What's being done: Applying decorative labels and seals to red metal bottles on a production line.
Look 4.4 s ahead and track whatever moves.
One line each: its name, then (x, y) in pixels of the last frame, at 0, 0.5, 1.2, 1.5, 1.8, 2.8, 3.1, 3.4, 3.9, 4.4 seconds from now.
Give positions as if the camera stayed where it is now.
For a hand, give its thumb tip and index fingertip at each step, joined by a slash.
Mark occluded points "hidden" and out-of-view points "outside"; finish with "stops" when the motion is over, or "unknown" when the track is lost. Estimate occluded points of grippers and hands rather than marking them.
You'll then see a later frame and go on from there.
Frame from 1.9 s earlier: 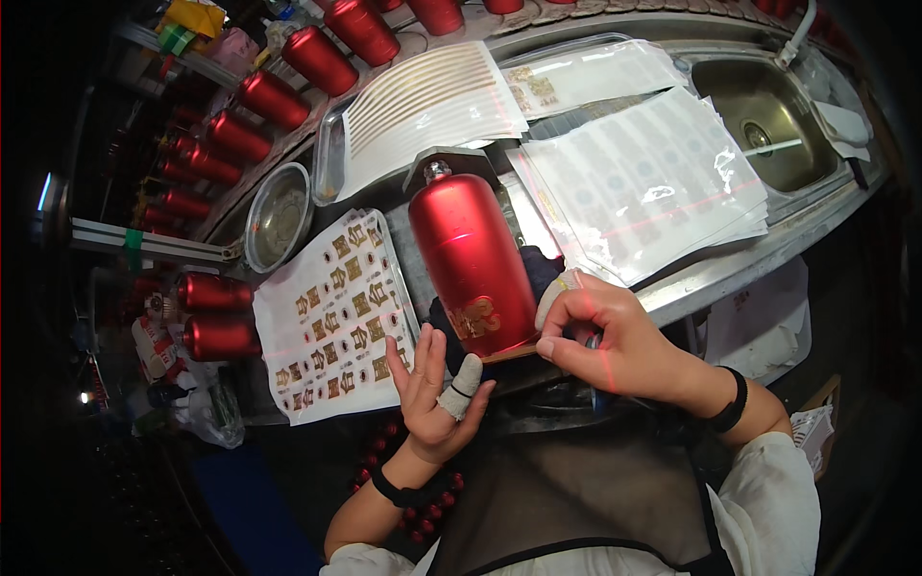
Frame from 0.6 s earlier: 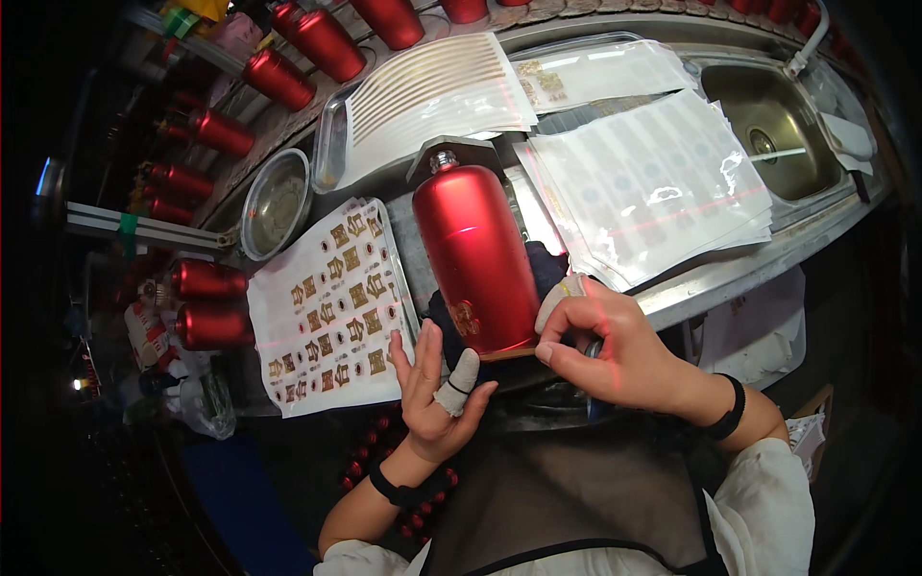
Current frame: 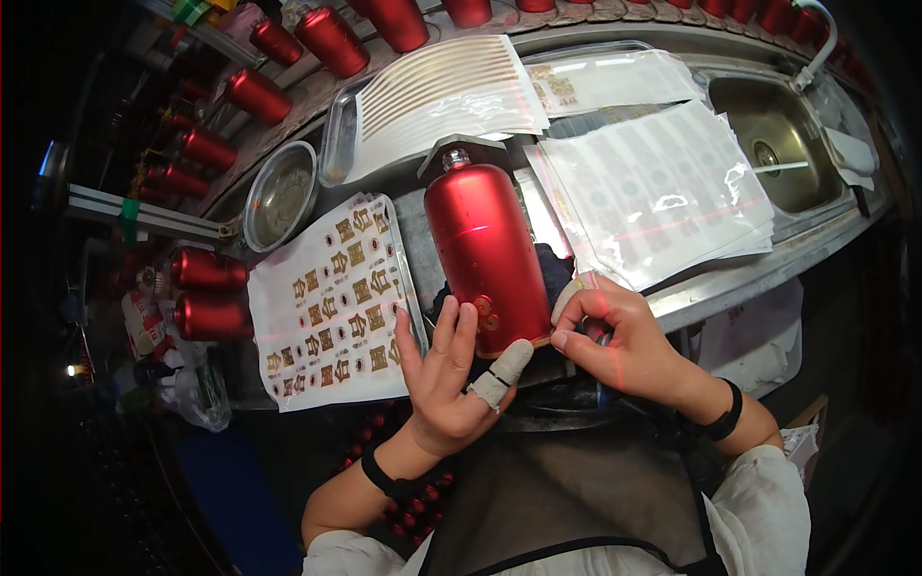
thin gold trim strip: (530, 344) (517, 349) (526, 345) (535, 342) (502, 354) (524, 347) (525, 348) (525, 348) (505, 353) (517, 349)
left hand: (503, 369)/(517, 343) (523, 351)/(477, 287) (495, 381)/(484, 346) (497, 380)/(492, 346) (493, 384)/(488, 349) (488, 386)/(483, 352) (489, 383)/(487, 350) (488, 383)/(486, 347) (490, 387)/(479, 347) (485, 387)/(473, 349)
right hand: (559, 341)/(571, 337) (561, 335)/(568, 328) (502, 354)/(527, 307) (512, 344)/(530, 309) (514, 350)/(531, 313) (501, 350)/(524, 307) (506, 349)/(527, 306) (513, 350)/(529, 306) (517, 347)/(526, 309) (503, 355)/(522, 305)

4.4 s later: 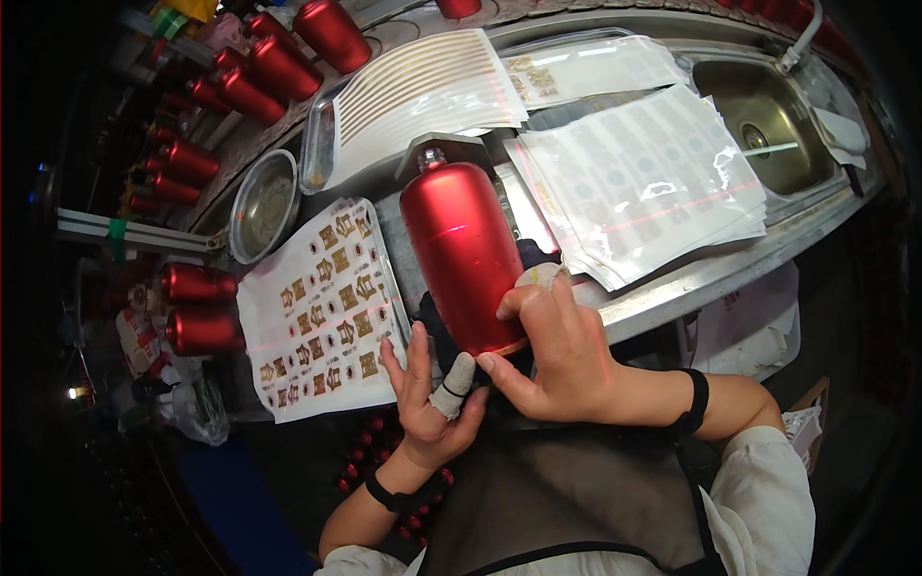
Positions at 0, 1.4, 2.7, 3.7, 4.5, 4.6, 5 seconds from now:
thin gold trim strip: (506, 350) (498, 352) (503, 349) (501, 346) (507, 337) (509, 336) (521, 334)
left hand: (477, 389)/(461, 351) (483, 386)/(476, 350) (484, 382)/(479, 350) (480, 379)/(479, 346) (511, 362)/(528, 331) (515, 365)/(531, 334) (487, 367)/(470, 315)
right hand: (490, 357)/(507, 305) (524, 341)/(520, 304) (520, 350)/(528, 346) (512, 344)/(531, 311) (550, 324)/(538, 305) (564, 320)/(550, 301) (550, 377)/(516, 368)

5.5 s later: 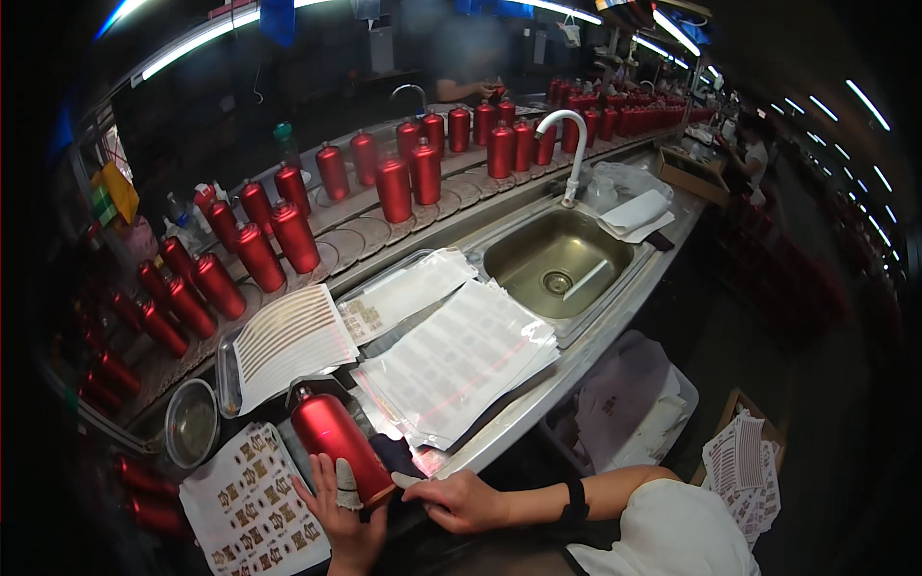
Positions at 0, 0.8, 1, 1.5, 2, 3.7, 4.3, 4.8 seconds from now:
left hand: (383, 501)/(343, 459) (360, 500)/(322, 469) (366, 500)/(333, 470) (367, 500)/(334, 469) (374, 512)/(337, 474) unknown
right hand: (430, 508)/(408, 496) (418, 523)/(396, 510) (431, 520)/(406, 509) (442, 459)/(431, 438) (483, 434)/(484, 415) (472, 424)/(480, 413) (466, 435)/(473, 428) (467, 438)/(472, 431)

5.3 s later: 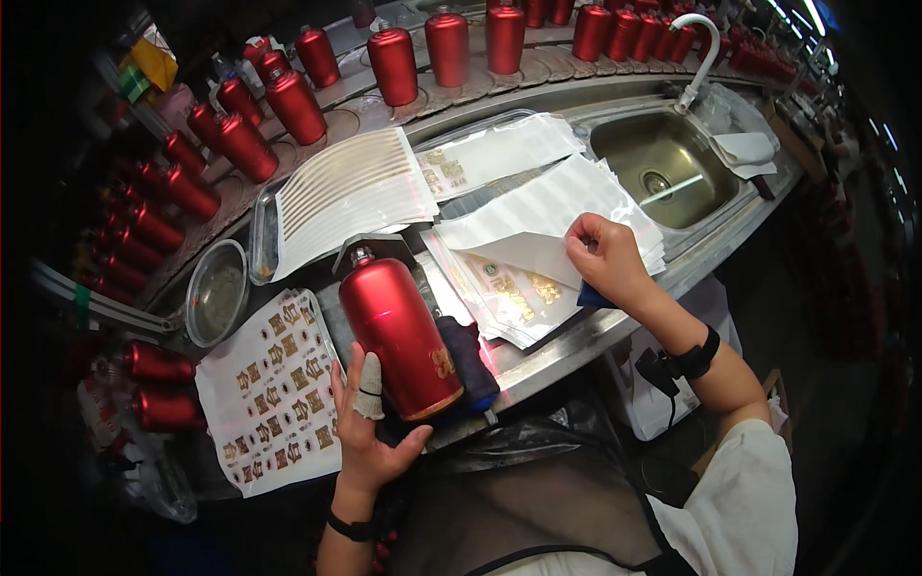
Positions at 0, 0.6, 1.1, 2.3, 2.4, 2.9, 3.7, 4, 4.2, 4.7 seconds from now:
white cover sheet: (555, 223) (642, 131) (756, 319) hidden hidden hidden hidden hidden hidden hidden
gold lettering decal: hidden hidden hidden hidden hidden (429, 170) (444, 182) (432, 183) (386, 238) (349, 323)
blue squeegee card: (594, 295) (687, 225) (810, 340) hidden hidden hidden (481, 204) (506, 216) (519, 211) hidden
left hand: (432, 426)/(372, 354) (427, 422)/(371, 355) (416, 428)/(351, 355) (299, 440)/(289, 452) (262, 425)/(256, 440) (330, 415)/(303, 371) (437, 429)/(364, 351) (437, 425)/(354, 342) (442, 422)/(365, 342) (412, 393)/(342, 322)
right hand: (570, 243)/(571, 243) (729, 169)/(726, 165) (837, 299)/(837, 302) (479, 393)/(429, 343) (486, 384)/(439, 339) (489, 373)/(472, 308) (462, 174)/(462, 171) (469, 178)/(475, 172) (487, 237)/(492, 225) (399, 298)/(399, 282)

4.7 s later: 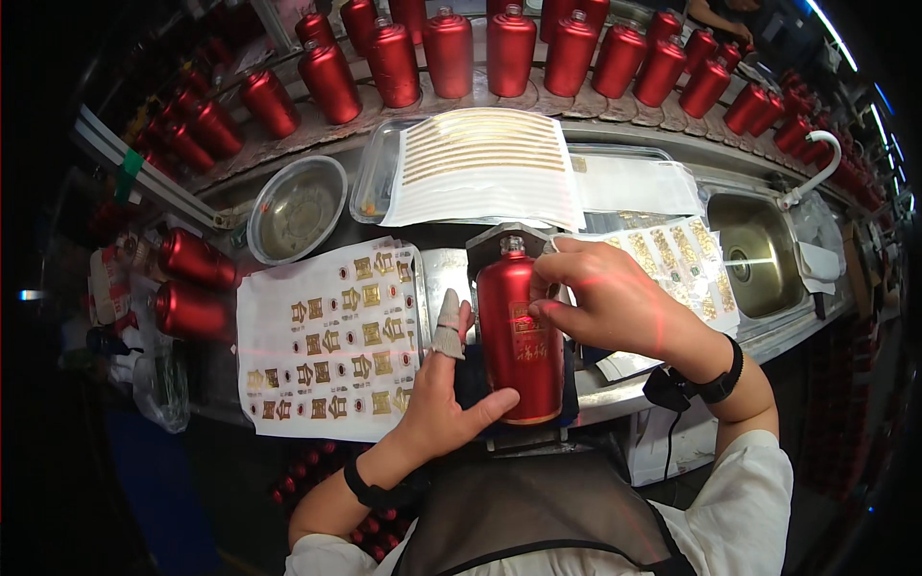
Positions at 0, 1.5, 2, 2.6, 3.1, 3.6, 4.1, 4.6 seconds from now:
thin gold trim strip: (532, 419) (530, 414) (528, 413) (526, 414) (521, 412) (516, 411) (519, 410) (512, 413)
gold lettering decal: (529, 334) (524, 316) (522, 319) (525, 319) (513, 321) (505, 315) (497, 320) (501, 333)
blue squeegee card: hidden hidden (590, 318) (535, 295) (507, 382) (554, 269) (584, 357) (534, 244)
left hand: (514, 398)/(461, 302) (516, 344)/(470, 279) (518, 356)/(467, 286) (514, 360)/(476, 298) (467, 348)/(441, 287) (507, 347)/(502, 289) (523, 361)/(535, 325) (466, 363)/(456, 315)
right hand: (546, 307)/(550, 291) (539, 331)/(558, 297) (590, 320)/(603, 284) (517, 300)/(523, 270) (516, 397)/(512, 396) (549, 294)/(553, 265) (573, 362)/(583, 347) (526, 258)/(531, 242)

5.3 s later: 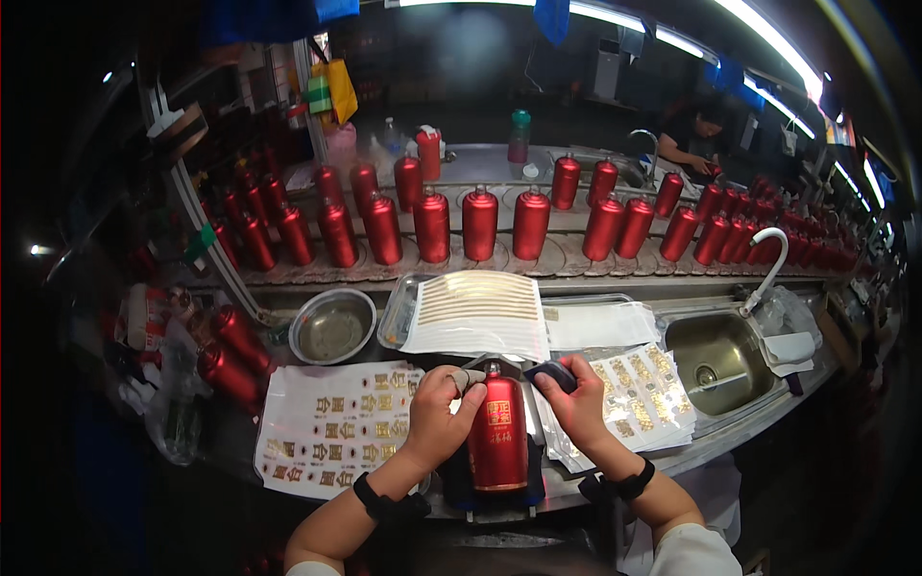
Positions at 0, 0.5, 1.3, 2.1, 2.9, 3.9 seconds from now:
red metal bottle: (497, 429) (498, 427) (351, 470) hidden outside outside
blue squeegee card: (552, 376) (515, 406) (443, 458) hidden hidden hidden
left hand: (480, 388)/(479, 384) (503, 363)/(483, 365) (298, 456)/(290, 445) unknown
right hand: (534, 388)/(547, 379) (527, 490)/(542, 430) (465, 478)/(409, 452) (500, 454)/(498, 447) (483, 400)/(479, 393) (505, 414)/(502, 408)

